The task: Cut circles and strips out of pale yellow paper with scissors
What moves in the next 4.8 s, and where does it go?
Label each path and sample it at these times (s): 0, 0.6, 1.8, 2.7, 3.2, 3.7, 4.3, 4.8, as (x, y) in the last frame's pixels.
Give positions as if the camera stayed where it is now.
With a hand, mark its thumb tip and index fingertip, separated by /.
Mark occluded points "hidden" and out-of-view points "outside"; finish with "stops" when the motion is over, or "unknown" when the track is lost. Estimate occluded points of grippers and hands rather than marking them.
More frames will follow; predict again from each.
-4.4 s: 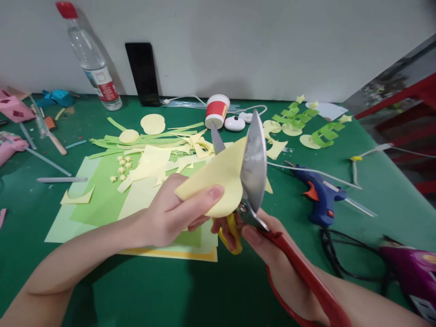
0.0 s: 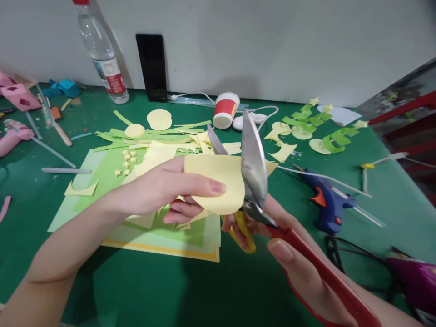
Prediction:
scissors with red and yellow handles: hidden (251, 209) hidden (243, 217) (244, 220) (242, 220) stops
pale yellow rounded paper piece: (217, 183) (217, 183) (213, 187) (207, 192) (202, 191) (202, 194) stops
left hand: (229, 196)/(208, 210) (226, 195)/(199, 208) (226, 198)/(190, 203) (214, 204)/(185, 206) (203, 203)/(178, 199) (202, 206)/(176, 203) (204, 209)/(184, 209) (205, 211)/(178, 205)

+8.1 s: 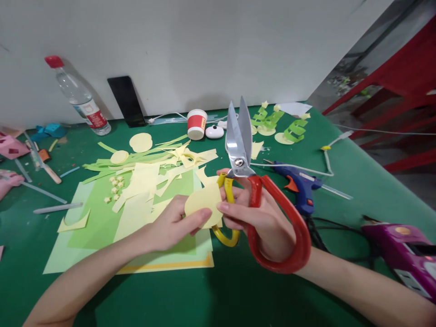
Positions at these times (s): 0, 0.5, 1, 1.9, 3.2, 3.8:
scissors with red and yellow handles: (240, 167) (246, 170) (217, 213) (217, 222) stops
pale yellow rounded paper piece: (204, 206) (199, 211) (173, 194) (179, 200) stops
left hand: (214, 210)/(199, 229) (209, 211)/(203, 231) (180, 194)/(181, 223) (188, 200)/(196, 239) (185, 200)/(187, 243) (185, 200)/(189, 240)
right hand: (214, 200)/(216, 181) (215, 203)/(224, 216) (213, 229)/(206, 242) (215, 237)/(205, 239) (212, 246)/(200, 240) (213, 239)/(204, 242)

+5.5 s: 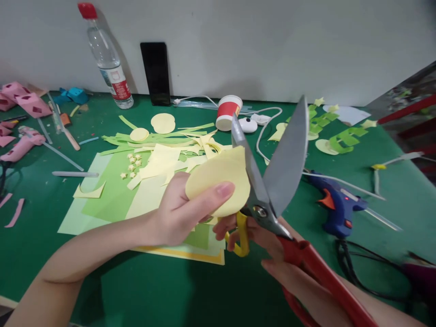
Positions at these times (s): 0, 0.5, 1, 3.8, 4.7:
pale yellow rounded paper piece: (220, 183) (223, 189) (223, 188) (228, 195) (222, 192)
left hand: (234, 189)/(216, 226) (245, 191)/(230, 232) (240, 190)/(224, 222) (248, 202)/(220, 225) (243, 202)/(219, 228)

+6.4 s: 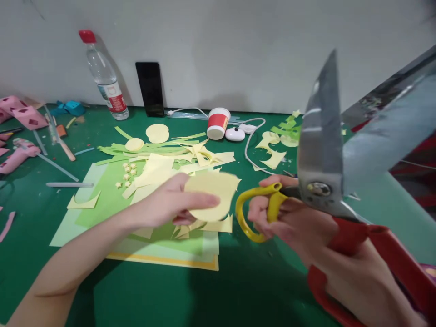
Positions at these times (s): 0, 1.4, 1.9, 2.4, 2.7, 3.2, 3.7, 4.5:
scissors with red and yellow handles: hidden (306, 185) (269, 205) (238, 223) (243, 219) (246, 218) (247, 219) (251, 222)
pale yellow rounded paper piece: (211, 194) (229, 210) (180, 145) (196, 164) (212, 186) (214, 194) stops
left hand: (221, 203)/(194, 212) (234, 209)/(211, 235) (180, 143)/(168, 178) (196, 164)/(184, 197) (213, 184)/(197, 216) (218, 191)/(197, 226) (220, 192)/(195, 226) (220, 192)/(193, 224)

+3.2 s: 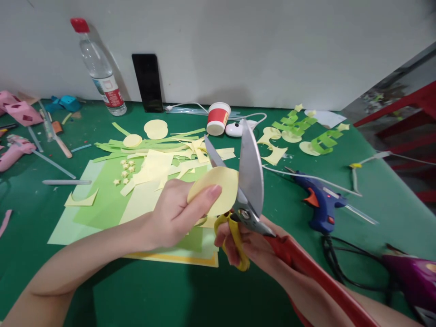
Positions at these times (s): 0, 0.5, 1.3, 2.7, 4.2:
pale yellow rounded paper piece: (214, 191) (215, 193) (214, 191) (213, 198) (224, 202)
left hand: (218, 188)/(196, 225) (219, 189)/(194, 224) (219, 189)/(192, 222) (222, 197)/(182, 223) (234, 205)/(213, 222)
right hand: (238, 240)/(218, 216) (239, 233)/(238, 250) (239, 231)/(240, 250) (236, 248)/(227, 244) (235, 215)/(242, 214)

